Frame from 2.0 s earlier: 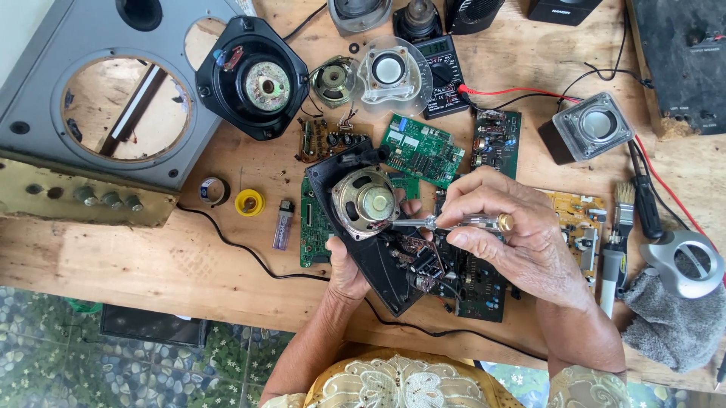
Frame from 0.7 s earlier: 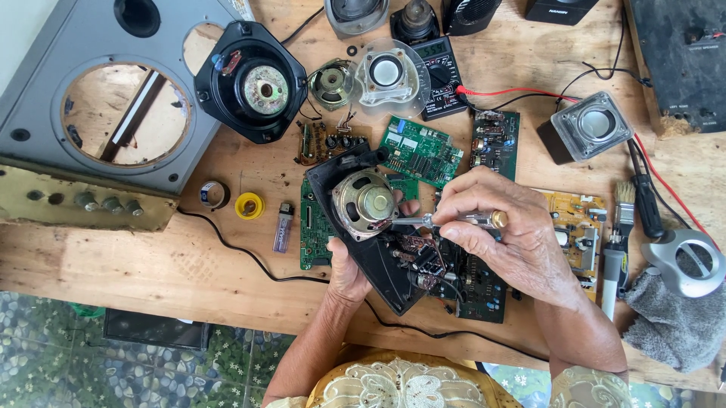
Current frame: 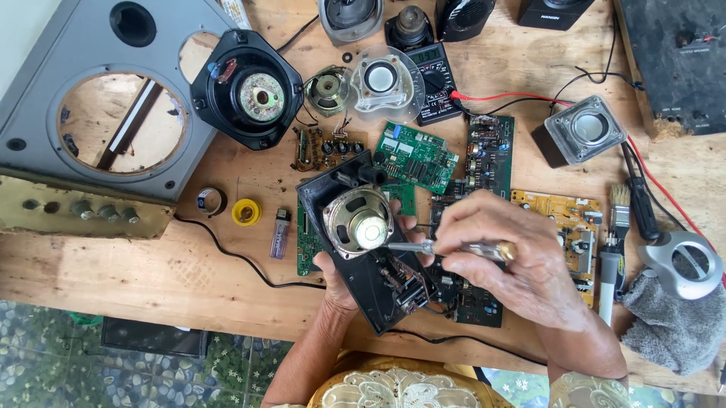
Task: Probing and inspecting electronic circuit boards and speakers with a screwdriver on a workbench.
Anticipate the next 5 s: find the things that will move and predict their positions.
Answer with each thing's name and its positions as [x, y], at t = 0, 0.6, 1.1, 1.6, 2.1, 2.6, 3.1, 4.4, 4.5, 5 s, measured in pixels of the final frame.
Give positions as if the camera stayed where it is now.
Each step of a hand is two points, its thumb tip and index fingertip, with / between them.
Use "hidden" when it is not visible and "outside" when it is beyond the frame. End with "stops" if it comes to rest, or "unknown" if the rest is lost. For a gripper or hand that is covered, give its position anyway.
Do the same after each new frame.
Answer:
black speaker panel with driver: [366, 241] [355, 222] [357, 215] [389, 217] [406, 207] [429, 220] [410, 217] [385, 242] stops
clear-handled screwdriver with gold cap: [454, 248] [554, 213] outside outside outside [627, 253] [641, 276] [296, 133] [295, 133] [289, 147]
left hand: [318, 255]/[395, 203] [310, 224]/[386, 191] [302, 212]/[393, 186] [352, 212]/[426, 190] [363, 198]/[443, 181] [389, 201]/[463, 196] [369, 201]/[441, 191] [332, 214]/[395, 213] stops
right hand: [442, 265]/[440, 252] [536, 226]/[549, 205] outside outside [680, 264]/[690, 267] [608, 242]/[611, 236] [620, 261]/[627, 259] [264, 169]/[275, 178] [265, 171]/[278, 181] [260, 177]/[271, 190]

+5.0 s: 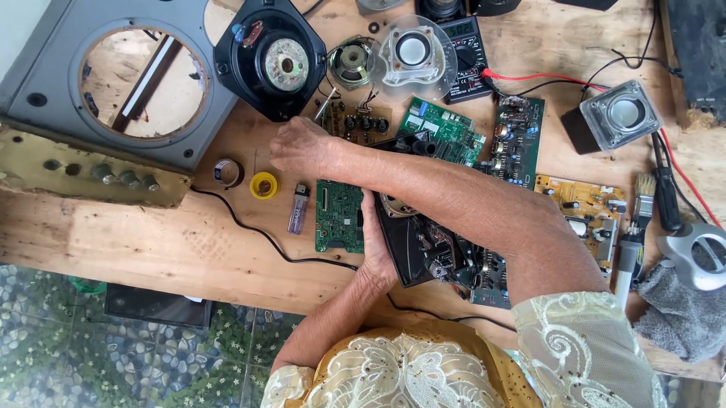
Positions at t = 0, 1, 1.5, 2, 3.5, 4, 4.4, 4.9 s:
black speaker panel with driver: [410, 221] [412, 220] [416, 220] [422, 228] [410, 208] [408, 198] [410, 195] [422, 207]
clear-handled screwdriver with gold cap: [316, 116] [331, 123] [334, 118] [545, 155] [527, 230] [537, 240] [542, 239] [557, 238]
left hand: [361, 188]/[421, 188] [361, 188]/[421, 189] [367, 178]/[436, 182] [372, 193]/[464, 190] [360, 182]/[441, 175] [359, 176]/[438, 161] [358, 176]/[436, 159] [362, 193]/[448, 173]
right hand: [285, 146]/[295, 160] [294, 150]/[298, 152] [297, 138]/[289, 143] [495, 169]/[498, 159] [495, 232]/[492, 235] [500, 238]/[496, 239] [505, 236]/[504, 234] [519, 231]/[518, 230]

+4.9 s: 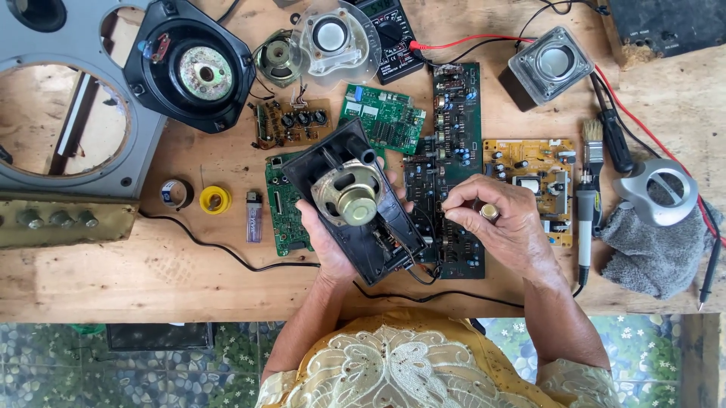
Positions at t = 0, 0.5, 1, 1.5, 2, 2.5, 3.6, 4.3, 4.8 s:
black speaker panel with driver: [353, 203] [356, 205] [302, 208] [249, 210] [165, 226] [251, 207] [345, 209] [349, 209] [352, 210]
clear-handled screwdriver with gold cap: [484, 211] [489, 202] [542, 184] [544, 184] [544, 183] [534, 186] [509, 191] [475, 187] [463, 185]
left hand: [286, 201]/[374, 162] [289, 198]/[374, 170] [230, 200]/[331, 168] [193, 219]/[251, 157] [148, 249]/[170, 166] [193, 208]/[265, 153] [272, 195]/[371, 167] [280, 192]/[375, 169] [284, 185]/[377, 168]
right hand: [448, 210]/[446, 210] [453, 202]/[452, 201] [493, 178]/[494, 175] [499, 179]/[501, 175] [499, 183]/[503, 172] [492, 186]/[497, 179] [473, 188]/[476, 178] [430, 199]/[431, 188] [411, 204]/[413, 194]

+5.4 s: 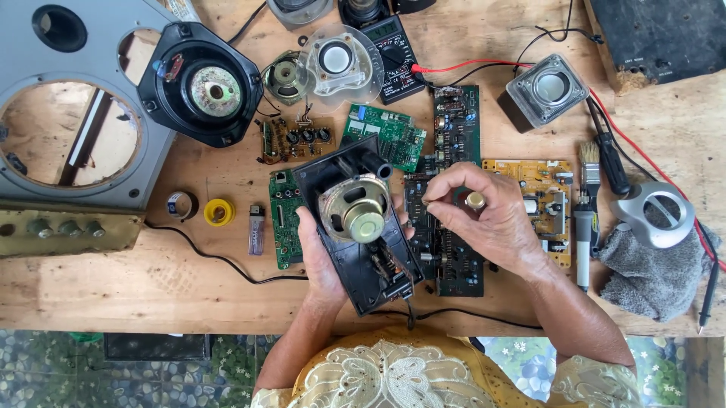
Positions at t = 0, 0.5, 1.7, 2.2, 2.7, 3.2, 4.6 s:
black speaker panel with driver: [358, 226] [358, 234] [374, 239] [375, 239] [376, 239] [379, 240] [384, 243]
clear-handled screwdriver with gold cap: [472, 201] [470, 194] [455, 177] [453, 186] [457, 178] [457, 174] [455, 199]
left hand: [288, 208]/[374, 188] [295, 211]/[379, 194] [319, 225]/[378, 198] [323, 230]/[359, 212] [324, 227]/[369, 205] [340, 231]/[382, 211] [324, 238]/[360, 218]
right hand: [429, 206]/[429, 196] [407, 209]/[414, 191] [395, 197]/[416, 158] [403, 197]/[421, 170] [406, 194]/[426, 168] [406, 192]/[427, 166] [402, 194]/[418, 179]

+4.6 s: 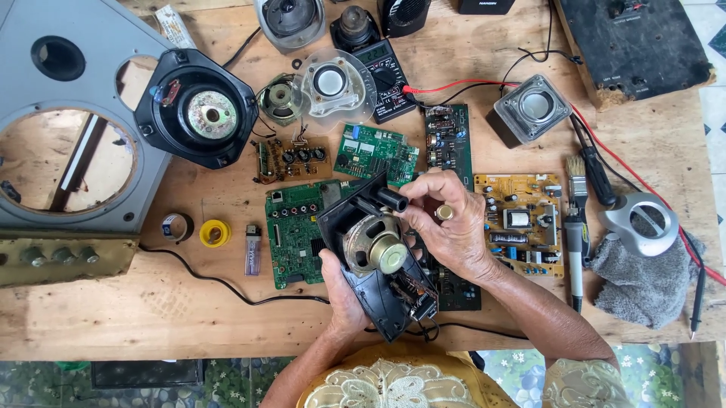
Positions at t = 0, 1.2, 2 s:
clear-handled screwdriver with gold cap: [442, 212] [427, 206] [421, 207]
left hand: [315, 253]/[351, 232] [333, 259]/[365, 238] [331, 251]/[373, 232]
right hand: [390, 208]/[406, 194] [381, 210]/[391, 197] [390, 213]/[396, 207]

